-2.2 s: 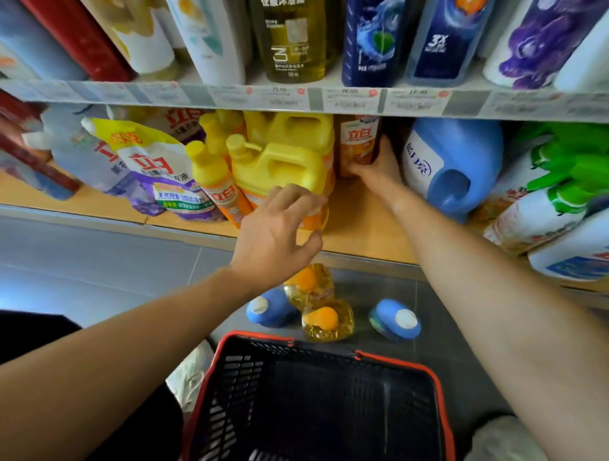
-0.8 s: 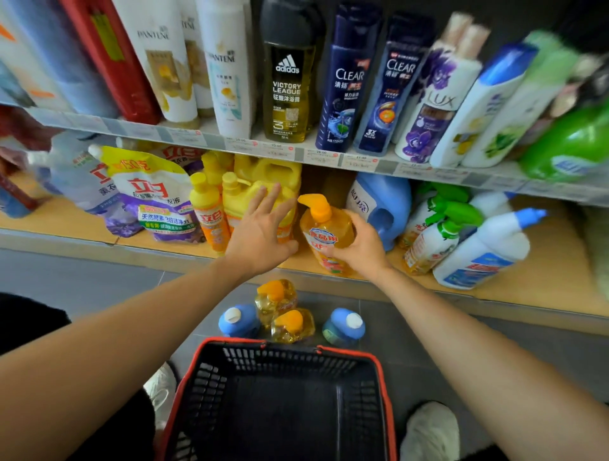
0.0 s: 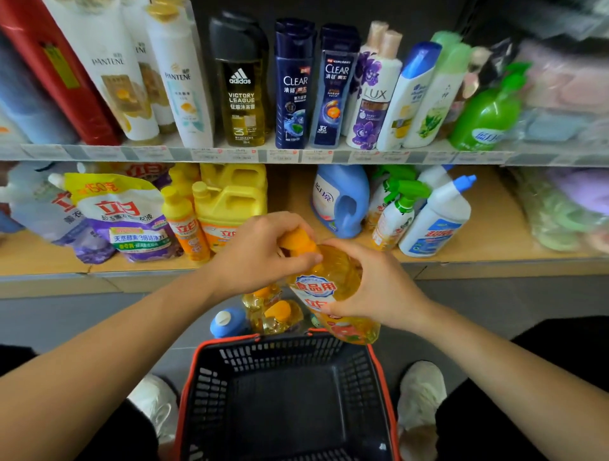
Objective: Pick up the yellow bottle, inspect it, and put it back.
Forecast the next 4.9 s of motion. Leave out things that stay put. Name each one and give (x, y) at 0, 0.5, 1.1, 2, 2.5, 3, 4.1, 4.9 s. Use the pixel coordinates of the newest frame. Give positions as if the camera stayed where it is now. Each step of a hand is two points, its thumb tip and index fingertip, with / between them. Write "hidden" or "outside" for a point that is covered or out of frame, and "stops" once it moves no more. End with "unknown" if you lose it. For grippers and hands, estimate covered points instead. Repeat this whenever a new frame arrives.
yellow dish soap bottle with orange pump: (331, 290) (327, 280) (325, 302) (329, 289) (335, 281) (342, 276) (337, 276) (348, 245)
left hand: (319, 256)/(313, 241) (326, 279)/(326, 264) (323, 236)/(337, 218) (315, 225)/(323, 208) (301, 224)/(319, 219) (310, 235)/(309, 230) (299, 226)/(305, 199) (322, 296)/(312, 268)
right hand: (319, 309)/(319, 241) (328, 313)/(322, 244) (346, 306)/(322, 252) (337, 297)/(331, 237) (340, 297)/(338, 233) (336, 291)/(335, 232) (335, 281)/(342, 229) (374, 224)/(367, 210)

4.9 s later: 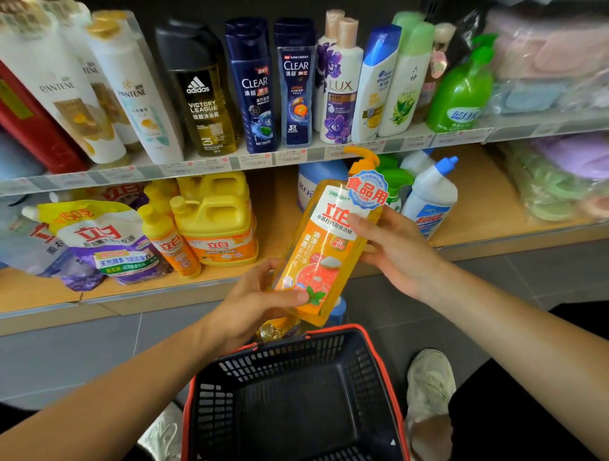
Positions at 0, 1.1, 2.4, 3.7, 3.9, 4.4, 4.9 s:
yellow dish soap bottle with orange pump: (329, 245) (313, 285) (310, 290) (309, 271) (310, 274) (319, 270) (337, 244)
left hand: (307, 301)/(298, 271) (318, 310)/(312, 253) (306, 269)/(310, 254) (282, 249)/(278, 240) (298, 264)/(281, 245) (266, 238)/(278, 221) (321, 297)/(320, 288)
right hand: (351, 221)/(345, 207) (320, 323)/(303, 263) (318, 321)/(308, 273) (317, 304)/(313, 245) (317, 308)/(315, 247) (322, 280)/(324, 239) (343, 245)/(344, 210)

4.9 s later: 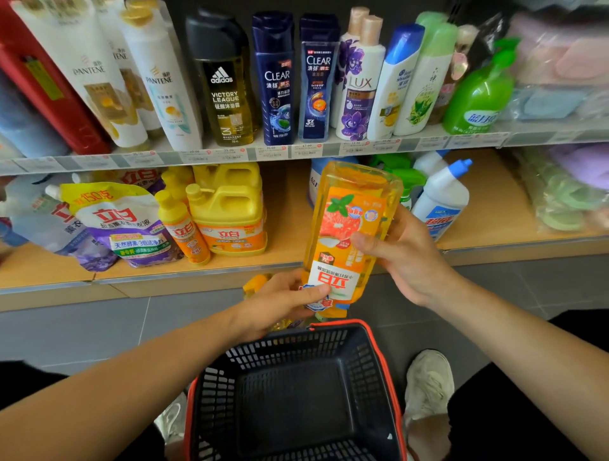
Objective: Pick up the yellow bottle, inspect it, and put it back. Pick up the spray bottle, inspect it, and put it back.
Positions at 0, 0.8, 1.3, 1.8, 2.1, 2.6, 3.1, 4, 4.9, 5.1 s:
yellow dish soap bottle with orange pump: (348, 238) (327, 238) (321, 232) (315, 255) (306, 260) (317, 272) (305, 284) hidden hidden hidden
white and orange spray bottle with green trigger: (409, 185) (409, 185) (409, 185) (409, 185) (411, 199) (412, 199) (417, 201) (406, 238) (414, 264) (421, 264)
left hand: (330, 288)/(328, 281) (276, 266)/(279, 243) (257, 232)/(259, 222) (326, 231)/(326, 213) (323, 238)/(320, 222) (323, 264)/(322, 254) (302, 287)/(305, 261) (345, 290)/(317, 262) (349, 280)/(371, 281) (359, 286)/(361, 274)
right hand: (355, 237)/(357, 205) (373, 232)/(365, 211) (370, 246)/(363, 215) (356, 270)/(358, 257) (393, 211)/(400, 186) (397, 200)/(404, 174) (388, 188)/(392, 172) (360, 204)/(350, 214) (377, 182)/(347, 182) (372, 187)/(349, 189)

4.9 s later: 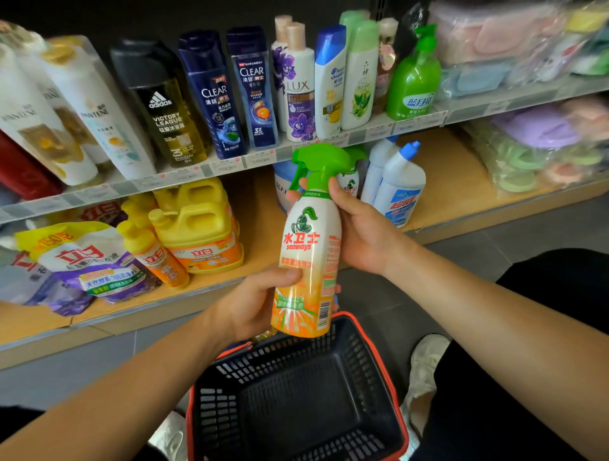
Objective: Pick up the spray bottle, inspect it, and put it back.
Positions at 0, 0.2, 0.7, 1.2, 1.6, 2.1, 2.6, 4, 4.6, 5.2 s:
white and orange spray bottle with green trigger: (309, 252) (311, 250) (312, 249) (311, 257) (305, 262) (279, 278) (288, 279) (301, 258) (289, 233) (269, 268)
left hand: (309, 276)/(335, 273) (322, 280)/(327, 268) (328, 287)/(301, 264) (325, 282)/(325, 260) (271, 218)/(274, 202) (244, 208)/(255, 210) (253, 213)/(247, 188) (320, 302)/(310, 262) (294, 267)/(278, 244) (303, 263)/(284, 217)
right hand: (324, 178)/(298, 183) (322, 184)/(303, 189) (321, 197)/(320, 203) (311, 206)/(307, 207) (305, 217)/(300, 217) (293, 234)/(288, 234) (302, 221)/(288, 223) (310, 207)/(311, 204) (316, 208)/(321, 209) (297, 289)/(289, 241)

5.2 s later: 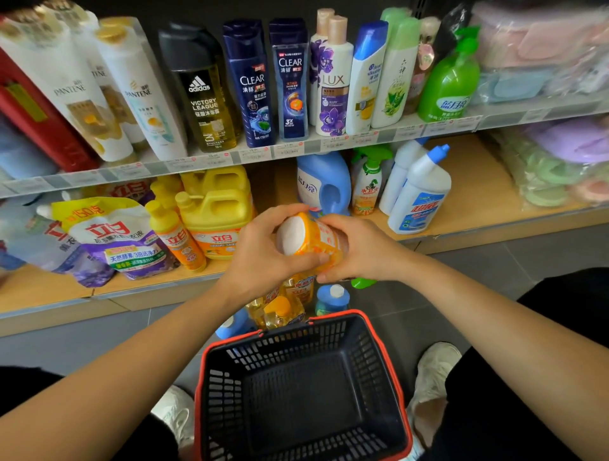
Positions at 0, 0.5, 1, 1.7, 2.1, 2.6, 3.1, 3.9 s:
white and orange spray bottle with green trigger: (319, 242) (327, 235) (311, 247) (327, 238) (319, 243) (335, 227) (346, 228) (328, 265)
left hand: (326, 255)/(310, 208) (307, 232)/(309, 220) (304, 219)/(296, 212) (293, 219)/(295, 215) (286, 212)/(286, 210) (311, 279)/(306, 252) (306, 266)/(299, 257) (335, 260)/(330, 243)
right hand: (316, 280)/(311, 233) (313, 262)/(320, 216) (307, 276)/(307, 223) (315, 259)/(322, 216) (310, 268)/(313, 219) (328, 227)/(336, 194) (367, 218)/(380, 204) (369, 221)/(378, 206)

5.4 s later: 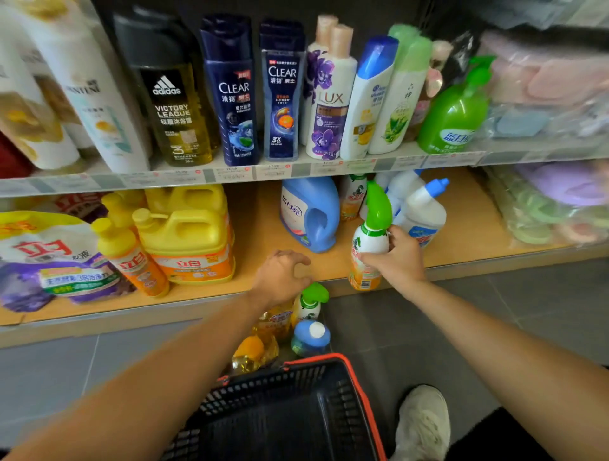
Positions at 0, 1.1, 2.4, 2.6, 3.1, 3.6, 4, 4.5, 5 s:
white and orange spray bottle with green trigger: (370, 242) outside outside outside outside hidden outside outside (376, 455)
left hand: (312, 276)/(308, 260) (243, 243)/(253, 226) (258, 251)/(252, 222) (273, 267)/(270, 249) (295, 273)/(304, 258) (300, 275)/(299, 258) (286, 269)/(297, 250) (294, 282)/(287, 256) (333, 353)/(326, 328)
right hand: (355, 255)/(371, 235) (321, 314)/(306, 278) (327, 311)/(315, 267) (326, 310)/(314, 266) (311, 326)/(295, 289) (298, 337)/(292, 284) (318, 319)/(296, 286) (306, 333)/(305, 278) (339, 281)/(334, 255)

